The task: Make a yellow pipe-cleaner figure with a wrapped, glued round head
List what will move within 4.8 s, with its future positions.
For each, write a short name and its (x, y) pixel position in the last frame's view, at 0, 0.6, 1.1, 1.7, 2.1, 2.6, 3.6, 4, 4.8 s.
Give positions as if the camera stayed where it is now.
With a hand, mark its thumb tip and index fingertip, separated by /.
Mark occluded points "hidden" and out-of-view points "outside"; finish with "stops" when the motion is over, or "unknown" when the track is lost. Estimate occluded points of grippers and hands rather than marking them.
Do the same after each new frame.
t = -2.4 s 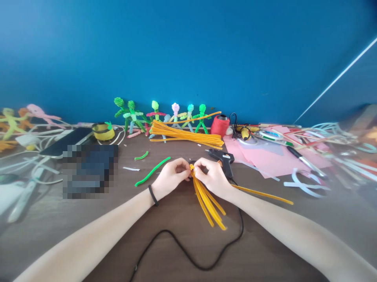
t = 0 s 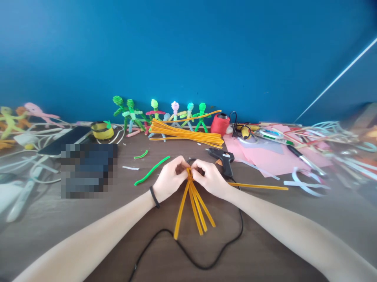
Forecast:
yellow pipe-cleaner figure: (190, 180) (191, 178) (192, 181) (191, 182) (190, 178) (190, 172) (192, 168) (192, 169) (194, 172)
left hand: (187, 173)/(188, 172) (189, 170)/(189, 169) (188, 172)/(189, 172) (188, 174)/(189, 174) (188, 169)/(188, 169) (189, 163)/(188, 160) (193, 163)/(188, 161) (192, 163)/(189, 167) (193, 164)/(188, 171)
right hand: (194, 172)/(196, 176) (194, 168)/(194, 174) (193, 171)/(196, 175) (194, 173)/(196, 176) (192, 168)/(192, 172) (192, 167)/(193, 168) (194, 167)/(193, 166) (193, 167)/(193, 171) (192, 163)/(195, 166)

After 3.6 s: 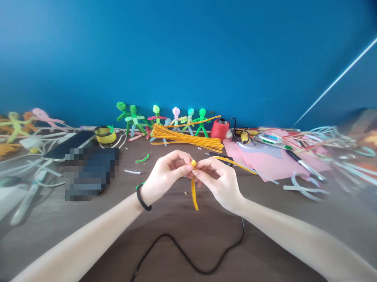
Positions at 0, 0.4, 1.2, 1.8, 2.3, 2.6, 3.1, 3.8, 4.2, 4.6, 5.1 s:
yellow pipe-cleaner figure: (193, 172) (194, 174) (196, 177) (197, 178) (197, 180) (198, 178) (197, 180) (196, 175) (195, 171) (194, 169) (193, 168)
left hand: (194, 168)/(190, 166) (194, 168)/(190, 172) (194, 169)/(190, 175) (198, 171)/(195, 177) (198, 173)/(194, 179) (196, 170)/(194, 176) (196, 174)/(194, 178) (193, 169)/(193, 173) (197, 177)/(197, 169) (194, 171)/(191, 163) (193, 169)/(194, 164)
right hand: (195, 172)/(195, 171) (194, 172)/(195, 175) (194, 168)/(196, 170) (197, 177)/(199, 176) (197, 177)/(198, 179) (196, 172)/(197, 175) (194, 175)/(199, 178) (196, 165)/(198, 171) (198, 159)/(196, 163) (198, 158)/(197, 161) (200, 161)/(200, 157)

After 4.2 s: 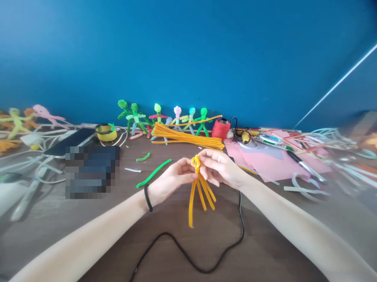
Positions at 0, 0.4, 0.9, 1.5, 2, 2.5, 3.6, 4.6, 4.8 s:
left hand: (199, 176)/(198, 168) (196, 170)/(193, 162) (195, 168)/(196, 163) (198, 173)/(199, 173) (198, 176)/(196, 177) (194, 169)/(192, 167) (197, 169)/(194, 171) (193, 168)/(193, 170) (195, 171)/(192, 166)
right hand: (200, 158)/(198, 162) (200, 157)/(199, 160) (202, 160)/(202, 156) (202, 169)/(202, 170) (200, 170)/(202, 172) (202, 163)/(197, 163) (199, 170)/(197, 171) (200, 163)/(201, 166) (199, 166)/(200, 163)

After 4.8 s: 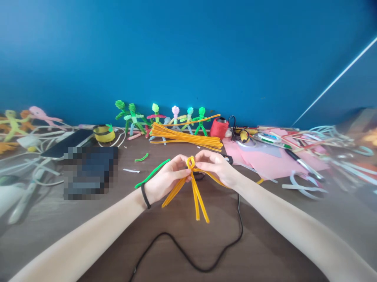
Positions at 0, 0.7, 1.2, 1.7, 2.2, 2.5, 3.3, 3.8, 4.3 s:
left hand: (192, 171)/(190, 166) (195, 174)/(190, 170) (192, 165)/(190, 169) (195, 174)/(190, 167) (194, 171)/(192, 173) (193, 167)/(193, 177) (193, 167)/(192, 178) (194, 169)/(193, 180) (194, 170)/(193, 181)
right hand: (196, 165)/(197, 163) (192, 166)/(194, 170) (194, 165)/(195, 169) (196, 163)/(190, 158) (198, 160)/(195, 160) (201, 158)/(195, 158) (200, 163)/(197, 161) (200, 163)/(199, 165) (202, 164)/(199, 165)

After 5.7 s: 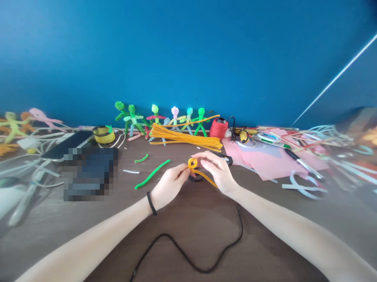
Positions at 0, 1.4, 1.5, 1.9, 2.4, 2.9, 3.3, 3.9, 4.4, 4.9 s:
yellow pipe-cleaner figure: (193, 166) (193, 168) (193, 169) (193, 169) (192, 165) (194, 166) (192, 165) (192, 166) (191, 161) (189, 159)
left hand: (190, 170)/(188, 179) (192, 170)/(190, 181) (193, 171)/(191, 181) (193, 171)/(192, 181) (189, 168)/(188, 178) (189, 170)/(186, 180) (191, 169)/(188, 180) (193, 169)/(191, 180) (190, 164)/(187, 167) (188, 161)/(184, 168)
right hand: (201, 162)/(193, 159) (197, 168)/(195, 166) (197, 167)/(197, 167) (197, 165)/(197, 164) (196, 168)/(195, 160) (194, 172)/(193, 165) (198, 167)/(190, 155) (198, 167)/(190, 156) (197, 164)/(196, 152) (197, 165)/(193, 166)

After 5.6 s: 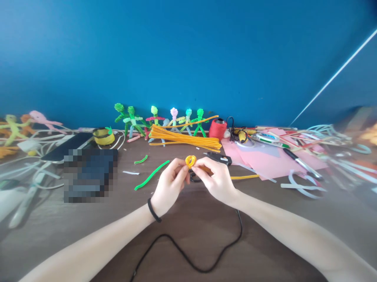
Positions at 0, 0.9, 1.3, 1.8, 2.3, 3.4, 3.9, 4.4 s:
left hand: (189, 167)/(189, 170) (185, 171)/(186, 173) (184, 170)/(184, 173) (184, 171)/(185, 179) (184, 164)/(186, 171) (184, 167)/(185, 174) (184, 170)/(182, 177) (185, 171)/(180, 181)

